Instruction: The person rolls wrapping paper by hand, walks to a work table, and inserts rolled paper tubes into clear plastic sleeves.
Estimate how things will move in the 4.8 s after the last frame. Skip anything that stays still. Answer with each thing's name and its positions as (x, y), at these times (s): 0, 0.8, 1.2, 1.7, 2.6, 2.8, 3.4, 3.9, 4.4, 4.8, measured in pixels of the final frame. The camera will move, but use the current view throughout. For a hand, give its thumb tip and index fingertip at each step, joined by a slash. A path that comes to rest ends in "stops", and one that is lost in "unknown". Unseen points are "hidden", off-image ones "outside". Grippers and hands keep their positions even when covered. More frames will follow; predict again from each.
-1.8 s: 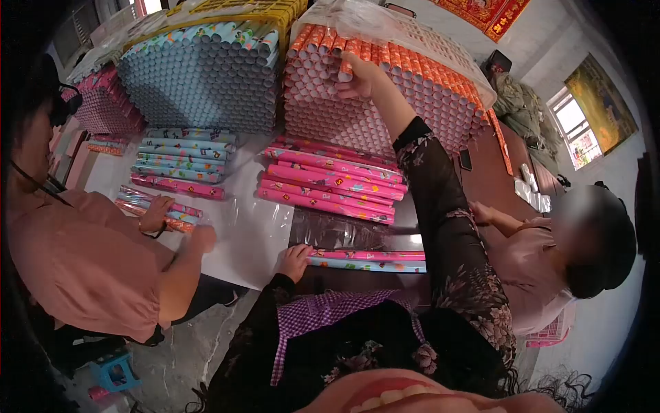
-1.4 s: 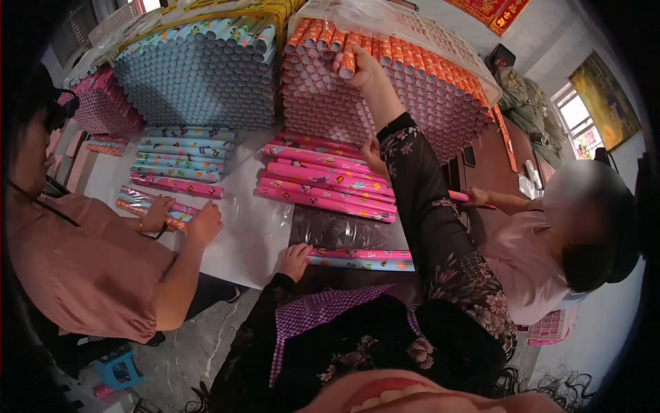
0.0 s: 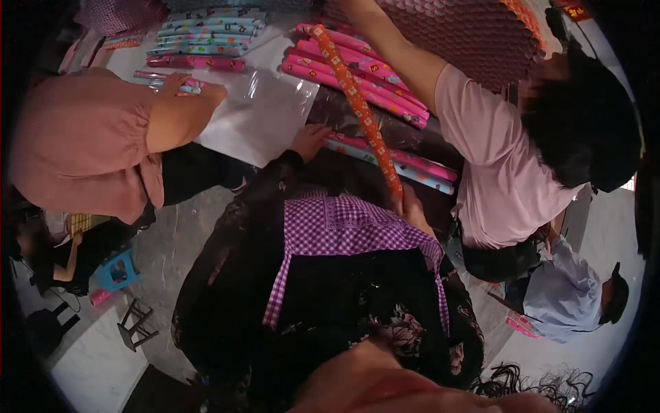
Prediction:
orange patterned paper roll: (361, 112) (378, 183) (372, 173) (373, 169) (381, 169) stops
left hand: (325, 142)/(330, 129) (325, 139)/(333, 126) (323, 139)/(332, 126) (324, 156)/(332, 128) (324, 157)/(332, 129) (325, 156)/(333, 129) (325, 157)/(333, 130) (312, 148)/(313, 145) (318, 147)/(315, 149) (329, 138)/(325, 127)
right hand: (395, 198)/(397, 184) (433, 219)/(438, 210) (427, 203)/(429, 191) (429, 197)/(431, 186) (362, 171)/(365, 145) (346, 164)/(344, 132) (341, 161)/(345, 134) (339, 162)/(346, 133) (341, 158)/(345, 134) (345, 163)/(346, 134)

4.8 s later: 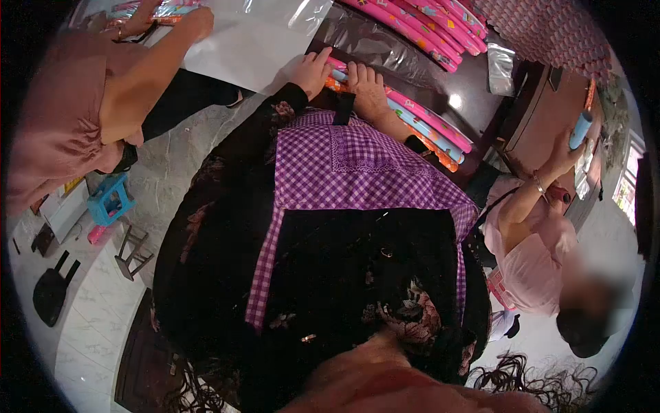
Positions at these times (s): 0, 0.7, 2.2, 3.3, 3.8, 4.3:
clear plastic sleeve: (377, 46) (377, 46) (291, 20) (283, 25) stops
left hand: (331, 64)/(328, 51) (354, 56)/(361, 40) (342, 39)/(339, 30) (332, 58)/(331, 53) stops
right hand: (347, 94)/(352, 61) (342, 86)/(350, 64) (357, 80)/(367, 60) (362, 82)/(373, 54) (361, 76)/(370, 55) (357, 80)/(362, 59)

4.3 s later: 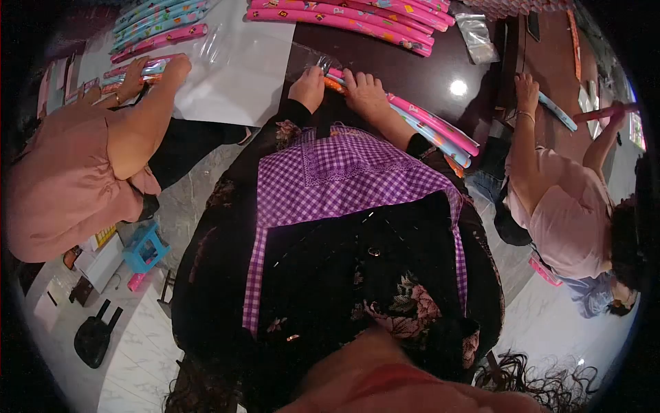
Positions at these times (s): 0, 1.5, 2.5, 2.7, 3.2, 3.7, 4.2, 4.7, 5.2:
light blue patterned paper roll: (403, 115) (405, 115) (398, 107) (397, 108) (401, 109) (397, 108) (398, 108) (405, 112) (391, 104)
pink patterned paper roll: (408, 107) (410, 106) (402, 98) (401, 99) (405, 100) (402, 100) (403, 99) (409, 104) (395, 96)
clear plastic sleeve: (270, 56) (278, 59) (292, 62) (302, 68) (303, 60) (307, 59) (291, 60) (295, 55) (306, 61)
left hand: (322, 76)/(318, 73) (325, 95)/(335, 68) (344, 105)/(348, 74) (358, 112)/(366, 78) (328, 98)/(345, 61) (350, 104)/(358, 73) (348, 110)/(366, 64) (339, 95)/(354, 70) (350, 104)/(361, 78)
right hand: (349, 92)/(348, 71) (342, 91)/(343, 70) (403, 127)/(408, 91) (403, 128)/(409, 94) (408, 131)/(415, 97) (401, 127)/(410, 95) (404, 129)/(414, 96) (404, 130)/(414, 98) (394, 121)/(402, 90)

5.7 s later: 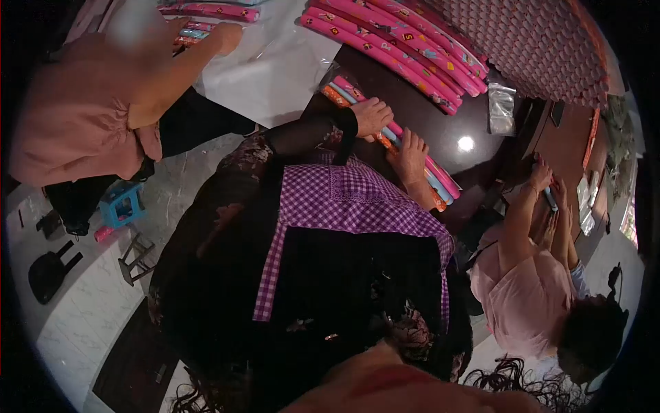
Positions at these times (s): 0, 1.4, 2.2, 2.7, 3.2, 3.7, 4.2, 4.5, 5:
orange patterned paper roll: (386, 141) (402, 157) (400, 153) (402, 156) (400, 156) (396, 154) (379, 137) (378, 131) (365, 120)
light blue patterned paper roll: (392, 136) (408, 151) (406, 147) (408, 150) (406, 149) (404, 148) (387, 131) (385, 125) (372, 112)
pink patterned paper roll: (398, 130) (414, 145) (412, 141) (416, 143) (414, 142) (411, 141) (393, 123) (392, 118) (380, 106)
clear plastic sleeve: (335, 88) (365, 107) (366, 105) (379, 121) (381, 124) (381, 128) (359, 108) (356, 102) (343, 91)
left hand: (370, 139)/(388, 116) (386, 155)/(408, 127) (380, 146)/(401, 120) (382, 146)/(407, 125) (384, 152)/(410, 123) (394, 160)/(416, 134) (390, 157)/(414, 129) stops
right hand: (391, 154)/(407, 128) (404, 167)/(422, 143) (402, 165)/(419, 139) (408, 179)/(436, 149) (468, 198)/(475, 192) (475, 194)/(475, 183) (466, 186)/(464, 174) (466, 183)/(464, 170) (457, 170)/(458, 161)

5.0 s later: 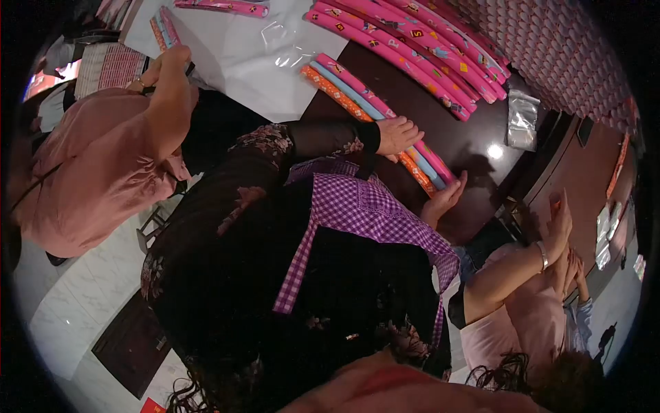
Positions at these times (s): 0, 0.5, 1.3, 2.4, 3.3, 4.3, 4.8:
orange patterned paper roll: (371, 123) (363, 114) (356, 107) (351, 107) (336, 96) stops
light blue patterned paper roll: (378, 116) (371, 108) (363, 101) (356, 98) (341, 87) stops
pink patterned paper roll: (387, 109) (379, 102) (370, 93) (362, 90) (347, 78) stops
clear plastic sleeve: (351, 93) (353, 93) (352, 92) (347, 93) (338, 84) stops
left hand: (393, 159)/(421, 132) (396, 160)/(423, 133) (374, 152)/(410, 124) (388, 147)/(413, 121) (400, 137)/(410, 123) (399, 139)/(416, 124) (400, 145)/(418, 127)
right hand: (460, 182)/(465, 171) (447, 165)/(456, 156) (438, 155)/(448, 146) (435, 153)/(444, 143) (409, 130)/(421, 121) (412, 142)/(421, 132) (414, 141)/(419, 129)

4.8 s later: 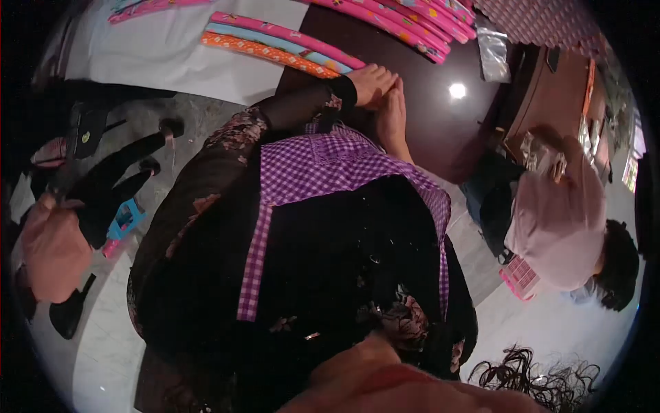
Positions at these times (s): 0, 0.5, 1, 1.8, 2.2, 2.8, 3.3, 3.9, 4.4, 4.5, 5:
left hand: (380, 99)/(394, 77) (345, 96)/(365, 57) (346, 98)/(364, 59) stops
right hand: (398, 90)/(397, 78) (405, 113)/(400, 105) (397, 109)/(389, 100) (388, 103)/(382, 101) (387, 98)/(384, 101) (388, 98)/(388, 102) (388, 102)/(384, 106) (395, 95)/(392, 97) (394, 88)/(394, 95) stops

